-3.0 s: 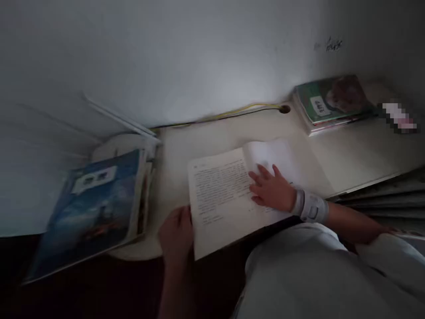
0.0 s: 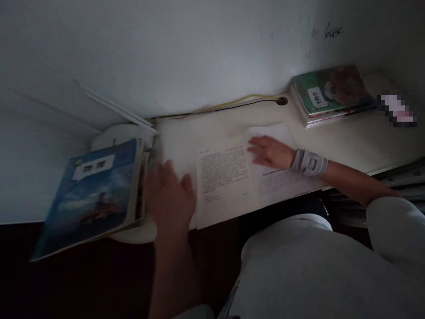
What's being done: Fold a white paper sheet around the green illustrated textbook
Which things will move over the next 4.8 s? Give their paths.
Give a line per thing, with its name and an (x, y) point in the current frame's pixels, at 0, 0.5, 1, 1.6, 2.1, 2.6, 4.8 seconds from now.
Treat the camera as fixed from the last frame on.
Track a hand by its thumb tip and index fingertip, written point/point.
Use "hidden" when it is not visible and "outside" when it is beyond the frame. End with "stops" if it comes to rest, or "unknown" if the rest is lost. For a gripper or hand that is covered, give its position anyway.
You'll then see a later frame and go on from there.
green illustrated textbook: (251, 177) (255, 172) (255, 172) (254, 173) (256, 172) (254, 173) (232, 172)
translucent book wrapping sheet: (246, 173) (246, 173) (248, 167) (240, 172) (245, 169) (248, 169) (213, 174)
left hand: (191, 176)/(172, 162) (274, 144)/(262, 131) (268, 143)/(263, 130) (192, 149)/(188, 142) (200, 154)/(192, 145) (209, 158)/(202, 148) (187, 189)/(188, 184)
right hand: (253, 163)/(247, 153) (281, 131)/(281, 123) (288, 129)/(282, 127) (245, 129)/(254, 131) (256, 127)/(259, 127) (299, 130)/(297, 130) (226, 161)/(222, 159)

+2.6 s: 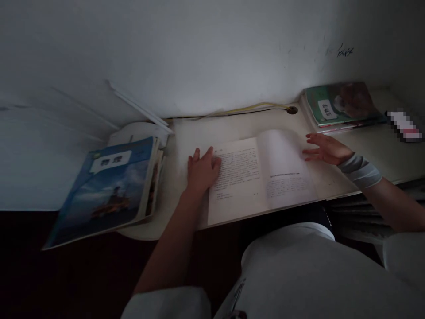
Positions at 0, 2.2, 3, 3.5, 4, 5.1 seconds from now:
green illustrated textbook: (261, 177) (242, 176) (272, 156) (282, 153) hidden (293, 175)
translucent book wrapping sheet: (256, 174) (231, 172) (257, 132) (283, 142) hidden (257, 162)
left hand: (220, 160)/(214, 150) (196, 189)/(197, 184) (250, 191)/(244, 180) (253, 174)/(250, 166) unknown
right hand: (310, 139)/(307, 139) (239, 165)/(234, 162) (298, 166)/(297, 158) (309, 153)/(307, 146) unknown

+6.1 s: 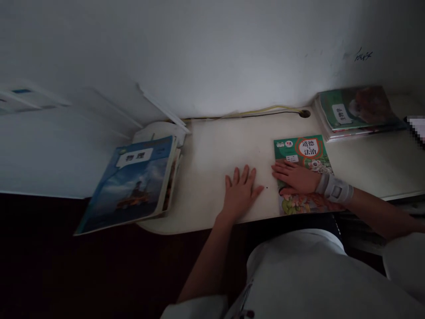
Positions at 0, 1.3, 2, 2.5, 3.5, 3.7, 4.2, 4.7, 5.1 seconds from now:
green illustrated textbook: (305, 174) (311, 174) (297, 176) (294, 176) (293, 175) (293, 175) (293, 174) (289, 177) (289, 176)
left hand: (261, 187)/(254, 170) (299, 194)/(290, 174) (254, 183)/(243, 170) (257, 186)/(247, 172) (255, 192)/(249, 173) (247, 194)/(247, 174) (251, 212)/(257, 190) (247, 207)/(250, 188) (284, 217)/(277, 189)
right hand: (280, 194)/(272, 177) (316, 180)/(301, 157) (266, 193)/(259, 177) (274, 230)/(258, 209) (271, 211)/(267, 206) (270, 211)/(266, 205) (267, 213)/(264, 207) (269, 174)/(261, 160) (262, 150)/(262, 138)

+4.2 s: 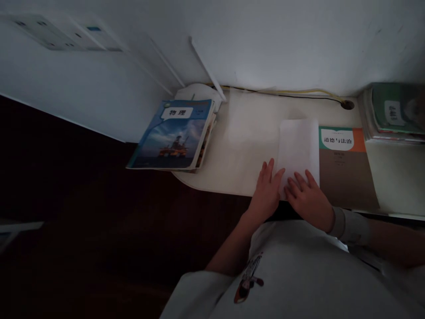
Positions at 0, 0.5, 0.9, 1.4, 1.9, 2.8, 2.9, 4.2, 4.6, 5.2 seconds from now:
green illustrated textbook: (324, 165) (323, 165) (322, 165) (321, 166) (316, 166) (313, 166) (313, 166) hidden (337, 165) (332, 168)
translucent book wrapping sheet: (256, 146) (256, 146) (256, 146) (256, 146) (256, 146) (256, 146) (256, 146) hidden (333, 165) (326, 167)
left hand: (272, 190)/(283, 171) (269, 184)/(276, 167) (305, 203)/(304, 175) (297, 193)/(311, 178) (279, 191)/(291, 177) (295, 197)/(305, 183) (293, 199)/(296, 181) unknown
right hand: (290, 194)/(286, 188) (302, 157)/(296, 142) (294, 133)/(295, 121) (296, 133)/(295, 122) (297, 131)/(292, 120) (286, 152)/(282, 132) (286, 148)/(283, 132) unknown

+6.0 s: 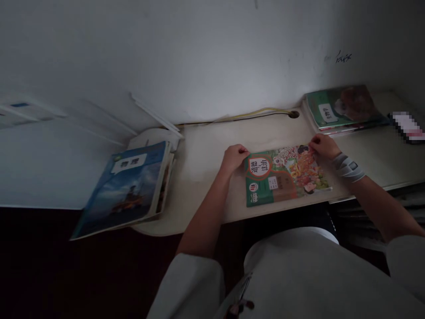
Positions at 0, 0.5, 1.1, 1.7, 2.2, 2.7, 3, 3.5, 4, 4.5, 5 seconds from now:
left hand: (248, 154)/(248, 155) (244, 156)/(246, 157) (298, 188)/(290, 165) (296, 190)/(288, 167) (250, 168)/(243, 156) (246, 158)/(242, 148) (245, 155)/(244, 142) (249, 158)/(250, 153) (250, 152)/(248, 160) (287, 163)/(282, 151) (268, 163)/(263, 151)
right hand: (310, 144)/(311, 145) (310, 142)/(311, 143) (310, 142)/(312, 142) (275, 180)/(273, 160) (304, 158)/(305, 148) (309, 143)/(306, 135) (308, 141)/(305, 135) (310, 143)/(309, 139) (304, 139)/(313, 147) (297, 146)/(301, 143) (291, 163)/(293, 146)

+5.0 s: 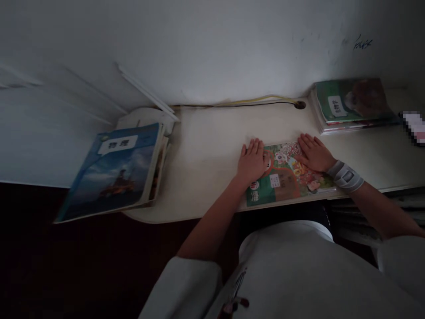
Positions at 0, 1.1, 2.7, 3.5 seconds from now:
green illustrated textbook: (290, 172) (290, 172) (300, 178) (302, 176)
translucent book wrapping sheet: (290, 170) (290, 170) (300, 177) (302, 174)
left hand: (270, 155)/(265, 142) (299, 190)/(295, 168) (271, 150)/(266, 156) (261, 145)/(267, 151)
right hand: (294, 157)/(297, 140) (290, 175)/(287, 156) (313, 164)/(317, 148) (338, 142)/(331, 139)

